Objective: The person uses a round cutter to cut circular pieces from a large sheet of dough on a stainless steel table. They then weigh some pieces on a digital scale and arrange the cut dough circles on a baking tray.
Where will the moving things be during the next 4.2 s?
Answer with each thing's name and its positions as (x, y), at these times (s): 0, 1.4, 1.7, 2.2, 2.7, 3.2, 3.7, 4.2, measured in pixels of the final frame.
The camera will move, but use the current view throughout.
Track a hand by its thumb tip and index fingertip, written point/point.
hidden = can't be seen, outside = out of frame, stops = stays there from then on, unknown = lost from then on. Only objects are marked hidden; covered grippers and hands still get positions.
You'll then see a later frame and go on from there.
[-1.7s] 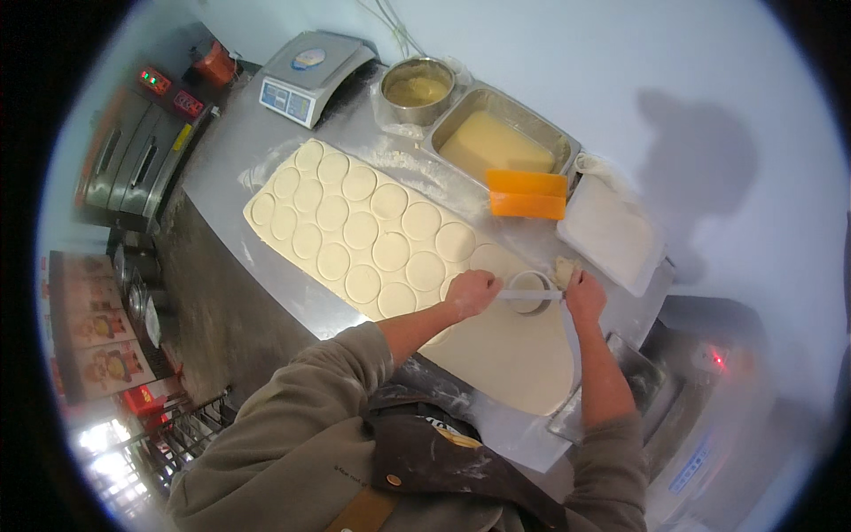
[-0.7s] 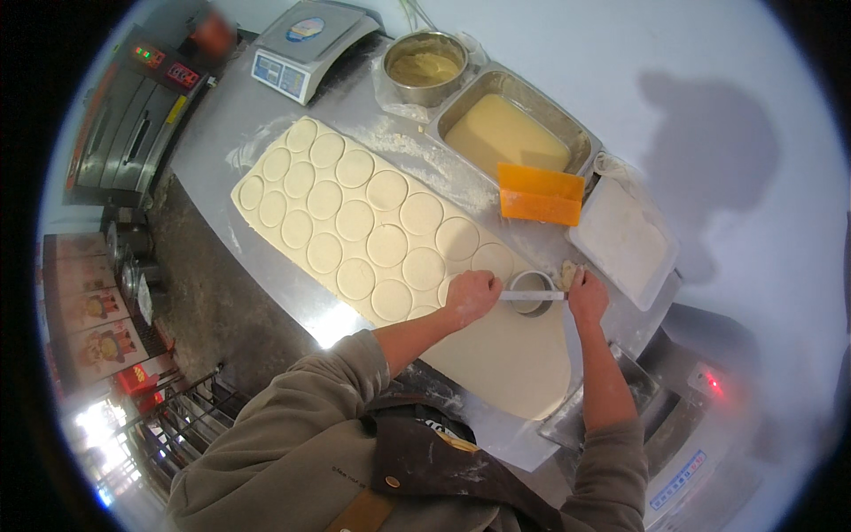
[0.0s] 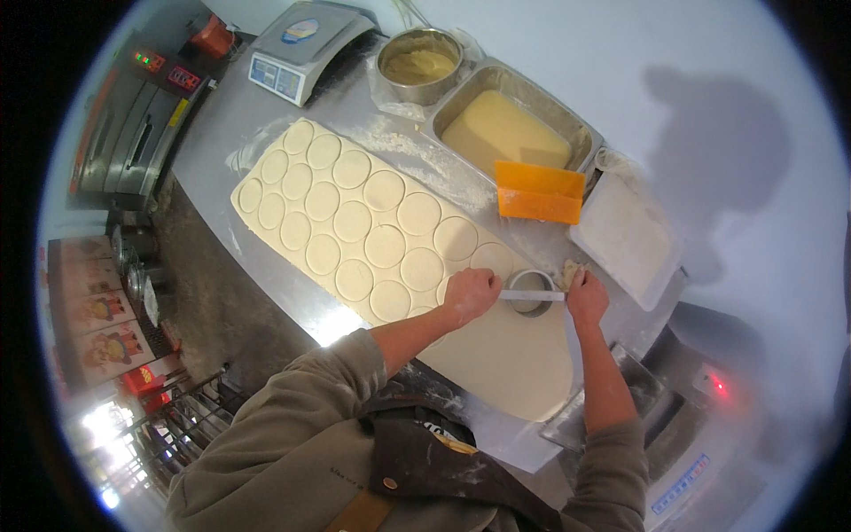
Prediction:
round metal dough cutter with handles: (531, 294) (499, 321) (498, 320) (496, 323) (497, 333) (464, 356) stops
left hand: (497, 278)/(488, 288) (461, 310)/(453, 316) (461, 308)/(453, 315) (458, 310)/(450, 317) (455, 322)/(448, 327) (424, 347)/(418, 351) (426, 341)/(421, 345) (428, 342)/(421, 345)
right hand: (579, 268)/(578, 282) (552, 296)/(553, 307) (551, 297)/(551, 309) (548, 299)/(548, 311) (552, 306)/(551, 318) (518, 332)/(519, 343) (518, 324)/(521, 337) (503, 329)/(509, 337)

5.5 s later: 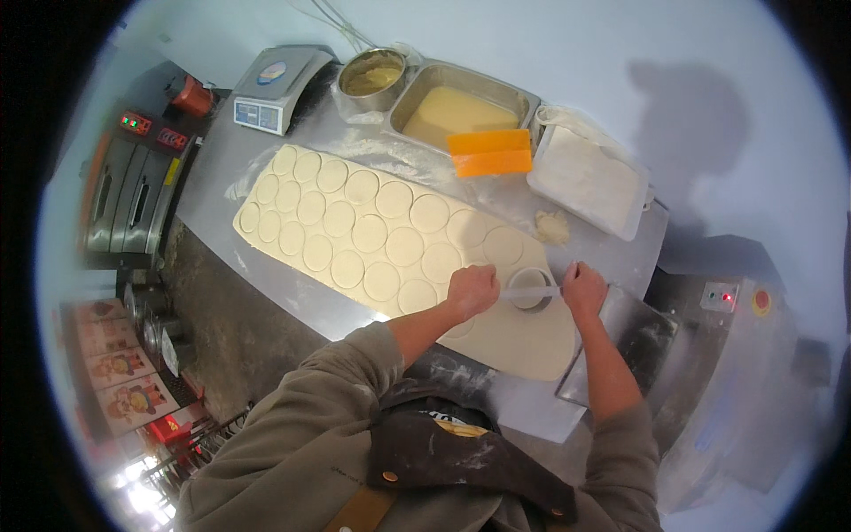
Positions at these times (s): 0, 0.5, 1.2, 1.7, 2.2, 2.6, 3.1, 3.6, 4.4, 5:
round metal dough cutter with handles: (529, 290) (535, 281) (534, 281) (532, 285) (526, 317) (513, 323) (504, 323) (512, 311) (507, 314) (497, 355)
left hand: (494, 279)/(488, 281) (499, 267)/(494, 271) (500, 268)/(493, 271) (499, 272)/(491, 277) (489, 307)/(483, 308) (476, 315)/(471, 319) (466, 314)/(461, 318) (474, 302)/(468, 307) (471, 306)/(464, 310) (460, 349)/(454, 351)
right hand: (572, 264)/(575, 276) (574, 254)/(578, 266) (574, 255)/(576, 268) (571, 264)/(574, 275) (571, 289)/(574, 299) (555, 294)/(559, 303) (547, 291)/(552, 301) (554, 279)/(558, 289) (548, 290)/(552, 298) (542, 327)/(545, 340)

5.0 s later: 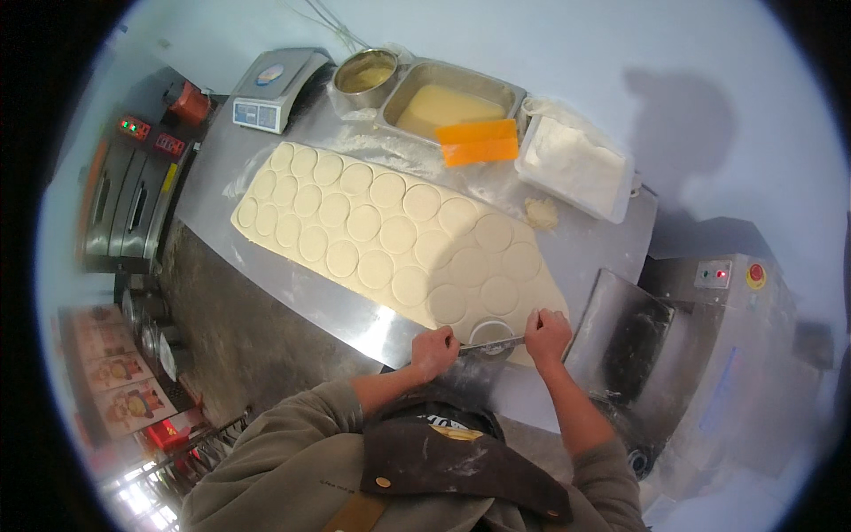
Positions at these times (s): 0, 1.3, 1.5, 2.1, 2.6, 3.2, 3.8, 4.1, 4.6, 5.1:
round metal dough cutter with handles: (492, 342) (483, 334) (483, 333) (480, 336) (482, 349) (545, 303) (544, 301) (544, 300) (539, 300) (526, 343)
left hand: (454, 337)/(448, 339) (445, 327)/(440, 331) (445, 327)/(440, 330) (445, 328)/(439, 334) (446, 341)/(440, 346) (515, 294)/(506, 302) (514, 293)/(504, 302) (514, 293)/(505, 301) (507, 298)/(500, 305) (492, 338)/(484, 343)
right hand: (536, 312)/(540, 325) (522, 303)/(529, 315) (523, 304)/(529, 316) (521, 306)/(526, 317) (526, 315)/(531, 328) (587, 273)/(588, 284) (583, 268)/(585, 280) (583, 268)/(586, 279) (579, 269)/(580, 279) (572, 313)/(573, 323)

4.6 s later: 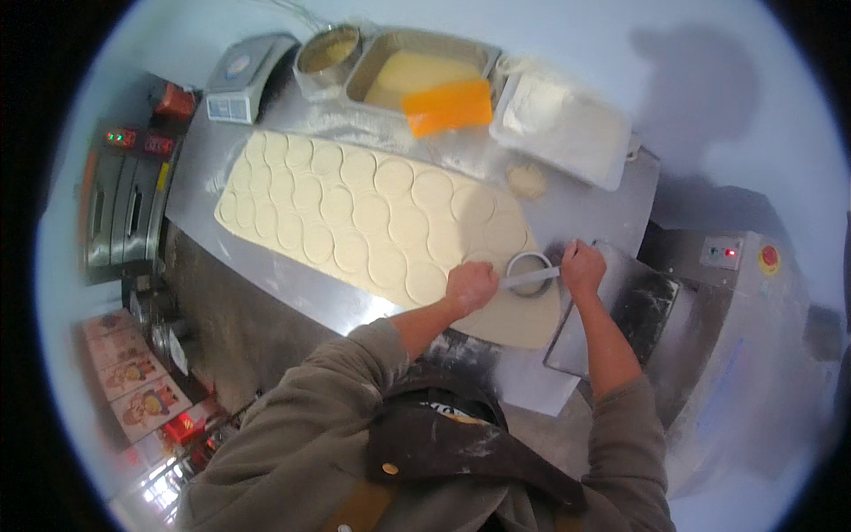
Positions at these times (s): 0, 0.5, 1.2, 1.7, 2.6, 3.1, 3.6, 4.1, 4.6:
round metal dough cutter with handles: (528, 275) (514, 323) (508, 319) (506, 320) (508, 321) (504, 324) (507, 322) (547, 316) (547, 314)
left hand: (492, 275)/(485, 282) (476, 318)/(468, 323) (471, 313)/(463, 317) (470, 312)/(463, 317) (470, 312)/(461, 316) (466, 318)/(459, 321) (467, 315)/(460, 319) (515, 316)/(504, 321) (522, 332)/(510, 334)
right hand: (571, 241)/(574, 251) (563, 290)/(565, 300) (555, 286)/(558, 296) (552, 289)/(555, 298) (557, 292)/(559, 302) (549, 298)/(554, 309) (556, 296)/(558, 305) (593, 280)/(594, 290) (586, 270)/(590, 279)

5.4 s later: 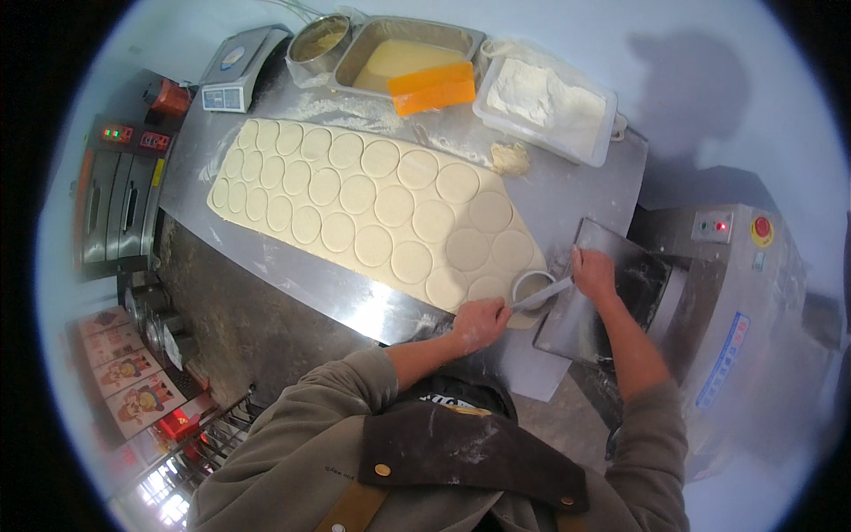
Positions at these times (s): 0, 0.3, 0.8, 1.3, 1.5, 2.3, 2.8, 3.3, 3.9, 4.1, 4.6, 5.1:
round metal dough cutter with handles: (535, 294) (535, 293) (536, 290) (540, 306) (538, 320) (570, 229) (580, 221) (571, 231) hidden hidden hidden hidden
large dough sheet: (378, 209) (378, 209) (378, 209) (378, 209) (378, 209) (378, 209) (378, 209) (348, 187) (324, 173) (336, 181) (366, 197) (399, 204)
left hand: (509, 309)/(497, 313) (508, 311)/(499, 316) (504, 317)/(495, 321) (507, 328)/(500, 324) (503, 344)/(494, 335) (438, 277)/(439, 239) (294, 290)/(279, 279) (232, 196)/(228, 200) (233, 211)/(229, 200) (233, 195)/(224, 173) (287, 218)/(310, 209) (259, 161)/(281, 160)
right hand: (574, 248)/(580, 261) (572, 248)/(576, 259) (568, 253)/(571, 261) (581, 259)/(584, 267) (592, 273)/(592, 285) (562, 263)/(564, 270) (585, 263)/(600, 265) (536, 281)/(547, 280) (238, 205)/(241, 193) (248, 180)/(253, 188) (214, 142)/(230, 152) (303, 224)/(311, 207)

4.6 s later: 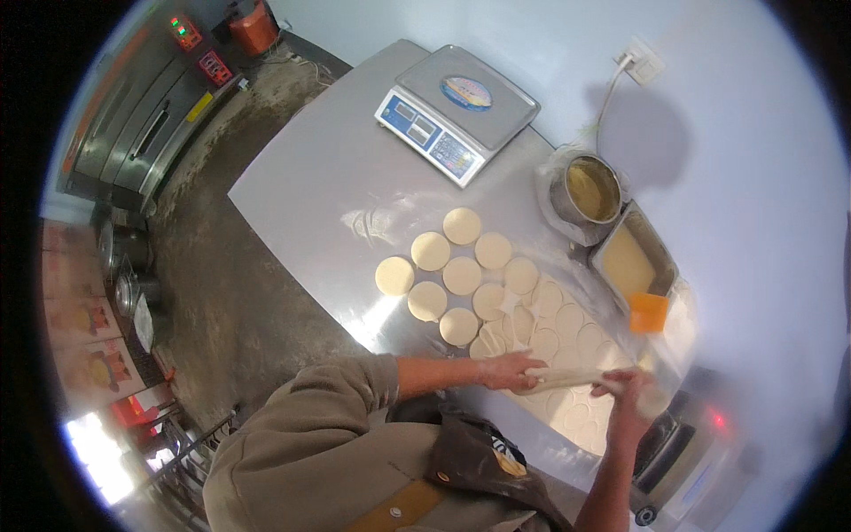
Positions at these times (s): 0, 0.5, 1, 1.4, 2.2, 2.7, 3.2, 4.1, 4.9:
large dough sheet: (565, 362) (581, 373) (587, 387) (603, 408) (600, 400) (607, 404) (595, 406) (594, 410) (602, 424)
left hand: (536, 382)/(543, 372) (559, 338)/(572, 343) (549, 373)/(536, 367) (530, 313)/(507, 300) (585, 416)/(582, 410) (580, 379)/(595, 357) (584, 359)/(580, 349) (588, 422)/(589, 415) (585, 364)/(584, 361)
right hand: (632, 376)/(617, 376) (539, 387)/(538, 366) (631, 455)/(637, 437) (696, 495)/(700, 485) (580, 414)/(589, 402) (649, 429)/(651, 417) (655, 458)/(664, 447) (623, 371)/(626, 366) (611, 400)/(611, 394)

